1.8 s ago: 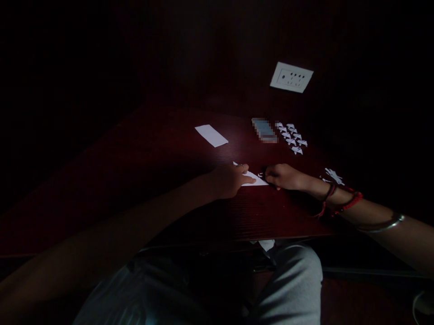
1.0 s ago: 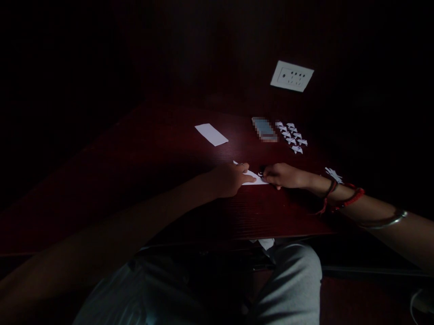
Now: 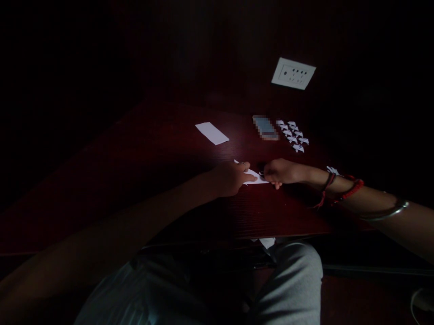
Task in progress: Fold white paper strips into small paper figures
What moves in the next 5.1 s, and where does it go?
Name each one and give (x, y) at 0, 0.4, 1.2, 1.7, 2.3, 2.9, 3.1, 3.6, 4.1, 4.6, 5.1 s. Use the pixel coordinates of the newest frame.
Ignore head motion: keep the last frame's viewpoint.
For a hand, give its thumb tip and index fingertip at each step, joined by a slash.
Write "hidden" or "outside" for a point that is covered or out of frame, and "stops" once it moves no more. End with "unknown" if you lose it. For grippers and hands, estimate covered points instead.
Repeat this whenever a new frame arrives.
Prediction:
folded white paper triangle: (251, 177) (250, 176) (250, 175) (250, 175) (250, 175) (249, 172) (250, 173) (249, 172) (249, 173) (247, 169) (245, 166)
left hand: (242, 181)/(257, 179) (241, 180)/(256, 179) (240, 179)/(255, 177) (239, 179)/(255, 178) (241, 179)/(256, 177) (245, 179)/(252, 176) (244, 179)/(252, 176) (248, 179)/(252, 176) (249, 178)/(249, 175) (248, 174)/(252, 172) (249, 170)/(249, 168)
right hand: (267, 180)/(269, 185) (268, 177)/(269, 182) (269, 171)/(266, 173) (268, 178)/(267, 182) (268, 178)/(269, 182) (271, 177)/(266, 180) (269, 176)/(267, 181) (265, 178)/(269, 182) (270, 176)/(269, 180) (273, 172)/(266, 172) (265, 164)/(262, 167)

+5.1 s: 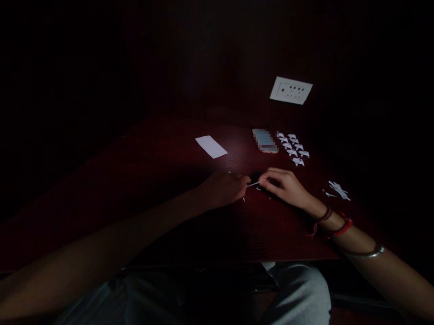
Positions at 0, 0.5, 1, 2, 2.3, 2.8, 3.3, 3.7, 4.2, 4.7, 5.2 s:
folded white paper triangle: (242, 184) (247, 177) (246, 178) (245, 178) (244, 176) (245, 177) (242, 179) (226, 174) (227, 181) (223, 175) (223, 175)
left hand: (246, 189)/(247, 186) (253, 176)/(252, 180) (253, 176)/(252, 179) (251, 178)/(250, 181) (251, 176)/(250, 180) (252, 176)/(252, 180) (250, 178)/(250, 181) (241, 187)/(240, 187) (231, 173)/(232, 175) (238, 184)/(242, 184) (247, 186)/(250, 186)
right hand: (263, 183)/(260, 186) (260, 178)/(258, 180) (260, 178)/(258, 181) (260, 177)/(258, 178) (261, 175)/(256, 178) (260, 177)/(258, 181) (268, 173)/(267, 174) (264, 179)/(261, 180) (263, 196)/(246, 197) (284, 200)/(261, 199) (296, 194)/(271, 190)

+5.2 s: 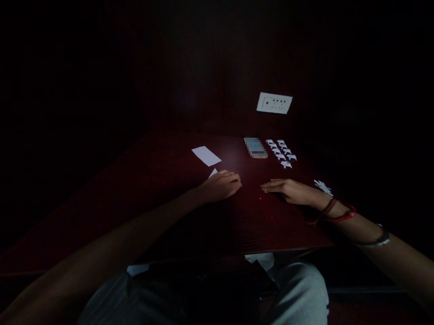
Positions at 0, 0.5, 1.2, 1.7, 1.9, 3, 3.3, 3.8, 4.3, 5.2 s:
folded white paper triangle: (214, 176) (214, 176) (214, 176) (214, 176) (214, 176) (218, 182) (222, 185) (228, 185) (227, 186) (235, 184)
left hand: (239, 188)/(241, 188) (245, 185)/(245, 184) (254, 188)/(253, 186) (252, 187)/(252, 186) (252, 188)/(252, 187) (221, 173)/(225, 172) (216, 188)/(222, 185) (222, 181)/(226, 181) (225, 185)/(223, 178) (224, 192)/(235, 188)
right hand: (282, 192)/(260, 190) (278, 200)/(259, 199) (289, 213)/(271, 211) (289, 223)/(270, 219) (314, 203)/(297, 197) (273, 185)/(259, 181) (239, 186)/(228, 181) (235, 184)/(230, 174) (236, 182)/(236, 178) (244, 180)/(242, 172)

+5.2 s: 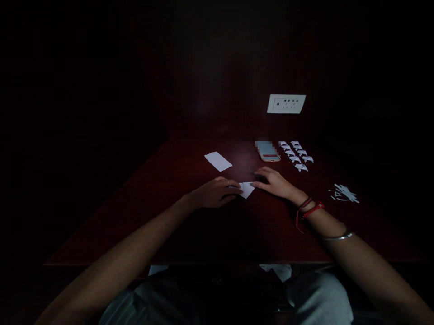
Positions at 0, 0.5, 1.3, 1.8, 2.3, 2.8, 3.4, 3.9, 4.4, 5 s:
right hand: (254, 184)/(253, 176) (254, 184)/(255, 178) (253, 190)/(245, 190) (254, 193)/(247, 194) (253, 195)/(246, 196) (257, 196)/(245, 196) (259, 191)/(245, 193) (253, 188)/(243, 188) (259, 191)/(252, 195) (265, 184)/(250, 184)

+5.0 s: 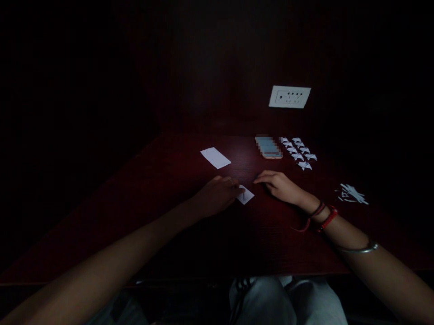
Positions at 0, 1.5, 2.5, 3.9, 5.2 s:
left hand: (238, 197)/(246, 193) (246, 198)/(244, 199) (243, 198)/(236, 190) (227, 197)/(230, 189) (234, 202)/(240, 194)
right hand: (268, 184)/(251, 184) (263, 180)/(255, 175) (253, 185)/(249, 186) (244, 197)/(243, 198) (249, 196)/(239, 199)

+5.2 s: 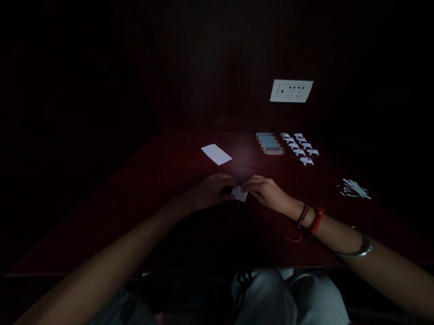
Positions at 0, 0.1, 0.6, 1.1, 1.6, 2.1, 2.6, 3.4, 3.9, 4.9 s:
left hand: (235, 197)/(242, 189) (234, 197)/(241, 191) (235, 197)/(239, 191) (234, 195)/(239, 193) (235, 195)/(238, 190) (233, 197)/(237, 190) (232, 201)/(239, 193) (231, 199)/(238, 191) (226, 204)/(238, 194) (233, 199)/(241, 202)
right hand: (250, 191)/(240, 195) (250, 191)/(241, 194) (250, 192)/(240, 196) (256, 192)/(246, 194) (255, 193)/(248, 192) (255, 194)/(246, 194) (255, 188)/(238, 187) (261, 189)/(251, 191) (252, 199)/(244, 194) (249, 199)/(243, 196)

